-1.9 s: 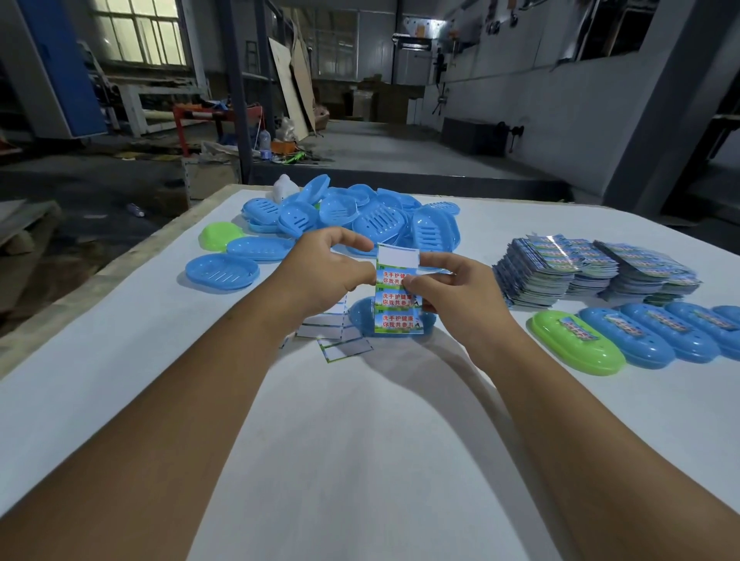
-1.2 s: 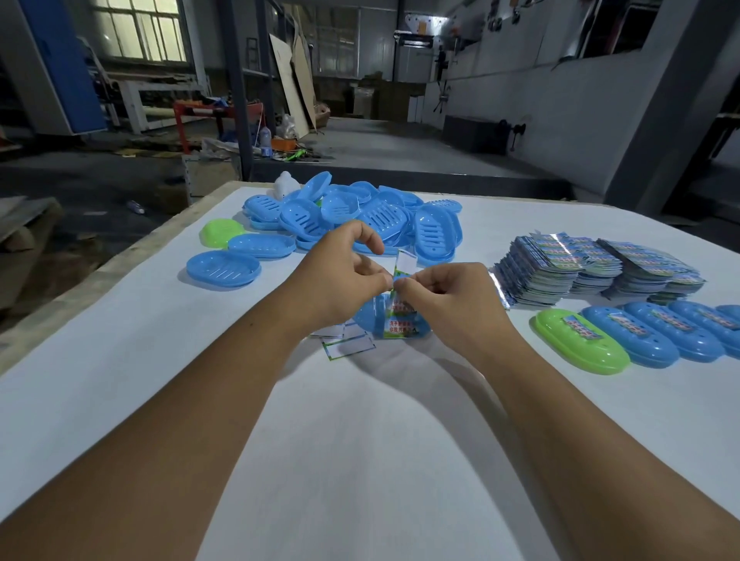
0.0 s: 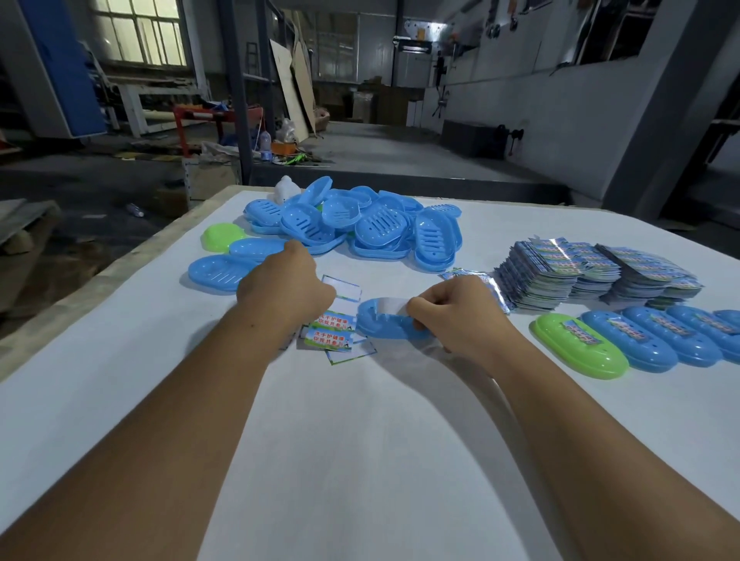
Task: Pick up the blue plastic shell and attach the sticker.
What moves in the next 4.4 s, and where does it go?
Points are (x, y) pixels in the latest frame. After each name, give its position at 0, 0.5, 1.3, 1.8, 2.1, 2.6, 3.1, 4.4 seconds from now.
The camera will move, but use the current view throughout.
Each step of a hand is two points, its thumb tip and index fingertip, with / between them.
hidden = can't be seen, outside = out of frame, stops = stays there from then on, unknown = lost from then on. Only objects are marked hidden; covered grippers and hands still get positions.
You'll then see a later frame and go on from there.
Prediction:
sticker backing sheet: (332, 313) (334, 333) stops
blue plastic shell: (394, 320) (394, 320) (394, 320) (394, 320) (398, 320) (401, 321) (402, 326) (514, 354)
colorful label sticker: (394, 307) (406, 288) (401, 273) (405, 283) (394, 305) (397, 307) hidden hidden
left hand: (322, 287)/(300, 264) (385, 272)/(377, 285) (403, 267)/(393, 285) (395, 273)/(382, 291) (381, 301)/(374, 319) (381, 306)/(371, 321) (388, 292)/(368, 302) (380, 300)/(361, 293)
right hand: (416, 306)/(421, 326) (414, 288)/(414, 303) (403, 275)/(394, 286) (414, 281)/(423, 303) (408, 296)/(432, 321) (411, 303)/(426, 323) (408, 297)/(440, 318) (470, 343)/(503, 339)

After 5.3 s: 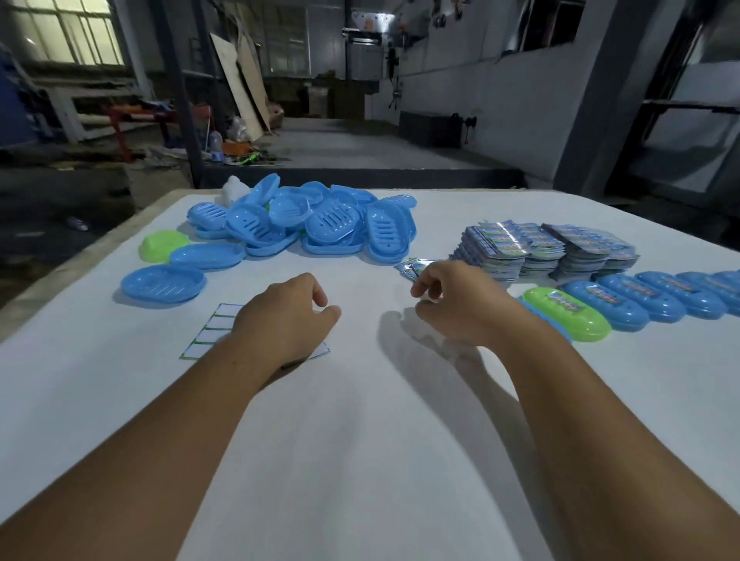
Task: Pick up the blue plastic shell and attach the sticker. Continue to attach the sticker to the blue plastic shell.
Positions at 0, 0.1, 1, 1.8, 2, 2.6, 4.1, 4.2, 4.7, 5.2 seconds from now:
sticker backing sheet: (259, 341) (259, 341) (259, 341) (259, 341) (259, 341) (270, 325) (332, 286) (341, 282) (349, 281) (348, 280)
blue plastic shell: (163, 283) (163, 283) hidden (357, 292) (357, 296) (354, 317) stops
colorful label sticker: hidden hidden (270, 334) hidden hidden hidden (343, 294) (352, 290) stops
colorful label sticker: (274, 348) (274, 348) (274, 348) (274, 348) (274, 348) (269, 350) (342, 317) (353, 312) stops
left hand: (337, 304)/(319, 303) (332, 299)/(316, 301) (210, 248)/(205, 245) (323, 272)/(329, 284) (320, 275)/(328, 290) (300, 325)/(267, 286) (341, 265)/(326, 258) (330, 268)/(319, 251) (337, 287)/(325, 257) (346, 287)/(331, 257)
right hand: (424, 302)/(413, 295) (400, 305)/(391, 300) (375, 307)/(370, 308) (344, 310)/(353, 266) (344, 315)/(350, 273) (344, 334)/(350, 292) (363, 277)/(364, 259) (371, 271)/(370, 255) (377, 263)/(376, 251) (357, 290)/(361, 302)

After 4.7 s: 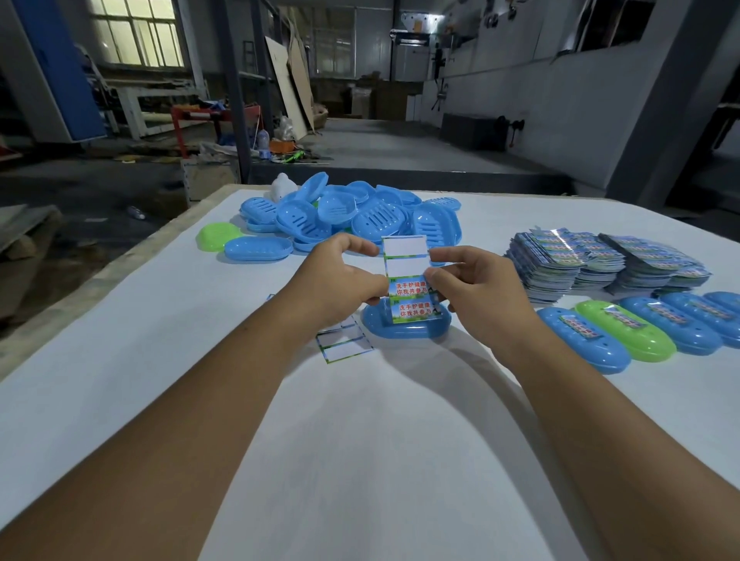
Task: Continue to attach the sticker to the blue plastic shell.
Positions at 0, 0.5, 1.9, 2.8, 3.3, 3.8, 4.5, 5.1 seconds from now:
sticker backing sheet: (409, 280) (410, 280) (373, 287) (305, 302) stops
colorful label sticker: (410, 288) (407, 290) (410, 291) (414, 282) (411, 276) (410, 279) (407, 304) (408, 306)
colorful label sticker: (413, 310) (410, 313) (375, 313) hidden hidden hidden hidden hidden
left hand: (388, 285)/(378, 255) (397, 287)/(385, 256) (350, 280)/(355, 281) (416, 280)/(415, 296) (410, 274)/(410, 288) (402, 277)/(396, 289) (390, 298)/(378, 316) (393, 302)/(377, 315)
right hand: (428, 265)/(427, 252) (407, 290)/(410, 303) (437, 292)/(429, 312) (423, 282)/(435, 303) (410, 278)/(412, 298) (423, 277)/(428, 299) (418, 297)/(438, 318) (417, 300)/(433, 316)

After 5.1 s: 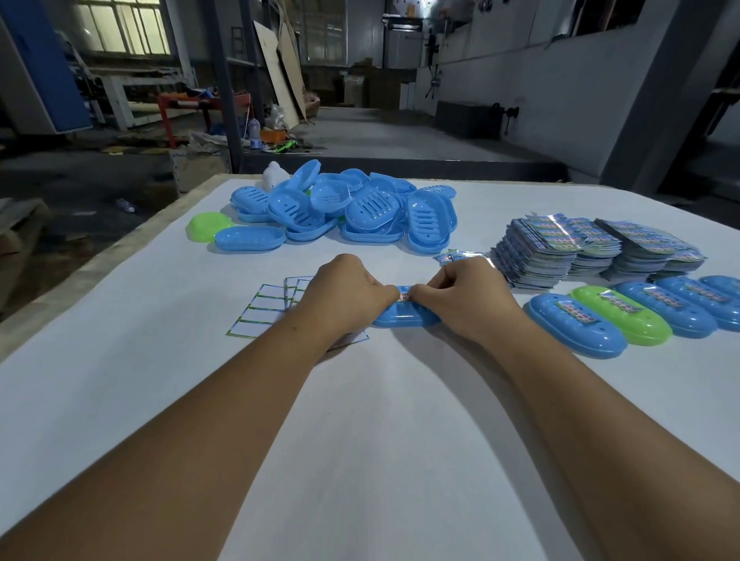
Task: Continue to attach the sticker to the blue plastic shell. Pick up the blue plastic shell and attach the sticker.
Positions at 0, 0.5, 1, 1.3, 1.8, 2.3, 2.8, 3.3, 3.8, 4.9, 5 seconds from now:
sticker backing sheet: (296, 288) (296, 288) (296, 288) (296, 288) (296, 288) (296, 288) (296, 288) (296, 288) (296, 288) (321, 304) (320, 302)
blue plastic shell: (405, 308) (406, 310) (408, 310) (461, 317) (516, 321) (571, 324) stops
blue plastic shell: (250, 238) (250, 238) (250, 238) (250, 238) (250, 238) (250, 238) (251, 237) (309, 258) (391, 289) (405, 303) (405, 304)
colorful label sticker: (404, 294) (408, 297) (414, 300) (449, 303) (509, 307) (569, 312) stops
left hand: (388, 291)/(372, 303) (392, 284)/(370, 289) (377, 269)/(376, 273) (379, 277)/(375, 280) (385, 281)/(377, 279) (380, 281)/(376, 283) (252, 258)/(252, 230) (279, 218)/(277, 213) (378, 246)/(386, 246) (340, 306)/(309, 265) (337, 308)/(310, 260)
right hand: (412, 288)/(429, 304) (414, 287)/(443, 309) (388, 306)/(391, 270) (445, 307)/(467, 304) (530, 306)/(532, 294) (447, 297)/(445, 286) (415, 296)/(411, 287) (412, 292)/(408, 285) (383, 317)/(380, 244) (402, 312)/(414, 277) (402, 313)/(414, 278)

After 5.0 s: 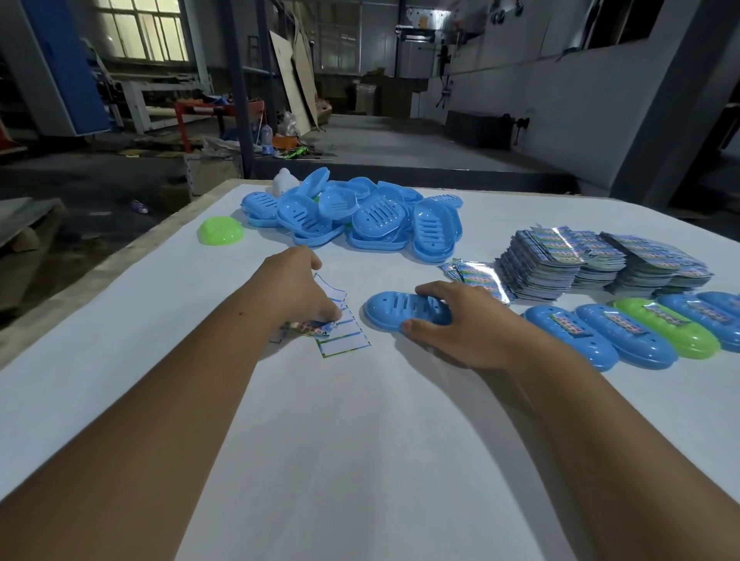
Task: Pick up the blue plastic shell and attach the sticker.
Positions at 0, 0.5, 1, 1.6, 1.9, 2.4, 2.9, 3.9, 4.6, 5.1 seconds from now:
sticker backing sheet: (323, 307) (374, 270) (401, 254) (402, 255) (402, 254) (410, 252) (403, 254) (368, 268) (301, 294) (301, 294)
colorful label sticker: (309, 329) (380, 302) (401, 284) (402, 285) (402, 284) (406, 283) (403, 290) (402, 291) (409, 283) (410, 279)
left hand: (340, 313)/(315, 265) (382, 260)/(376, 257) (382, 279)/(377, 254) (386, 280)/(381, 251) (386, 281)/(379, 251) (397, 278)/(381, 252) (399, 280)/(388, 262) (349, 282)/(339, 273) (323, 289)/(309, 287) (415, 272)/(408, 287)
right hand: (403, 320)/(416, 286) (392, 292)/(395, 277) (414, 274)/(415, 264) (416, 275)/(418, 267) (415, 274)/(419, 267) (405, 283)/(411, 298) (410, 288)/(410, 305) (424, 290)/(436, 307) (423, 283)/(422, 297) (414, 276)/(425, 296)

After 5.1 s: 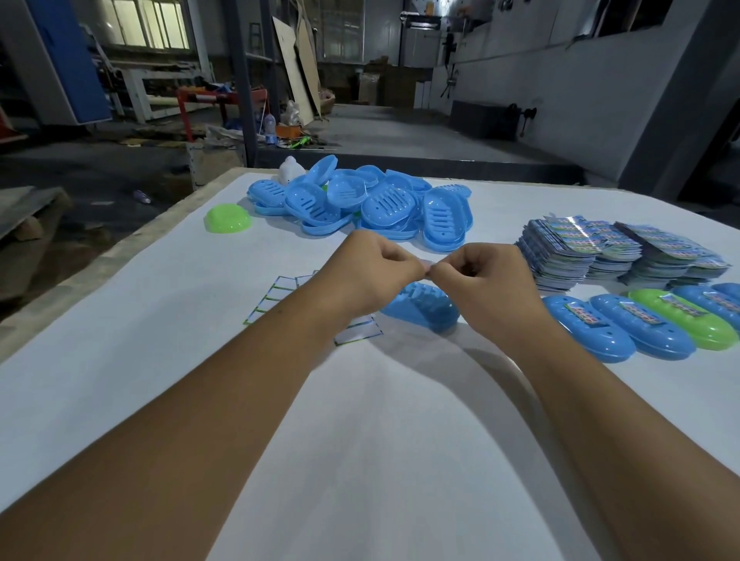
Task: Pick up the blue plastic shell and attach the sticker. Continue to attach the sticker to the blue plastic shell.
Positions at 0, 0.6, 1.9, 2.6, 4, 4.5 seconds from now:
blue plastic shell: (419, 305) (419, 305) (418, 305) (420, 309) (569, 341) (599, 321)
colorful label sticker: (425, 267) (427, 261) (415, 290) hidden hidden (586, 309)
left hand: (430, 260)/(423, 275) (420, 255)/(412, 267) (397, 279)/(389, 296) (408, 281)/(388, 283) (402, 268)/(384, 272) (404, 269)/(387, 270)
right hand: (429, 264)/(440, 285) (436, 255)/(435, 272) (423, 289)/(444, 307) (420, 282)/(454, 301) (540, 309)/(545, 305) (466, 295)/(455, 282)

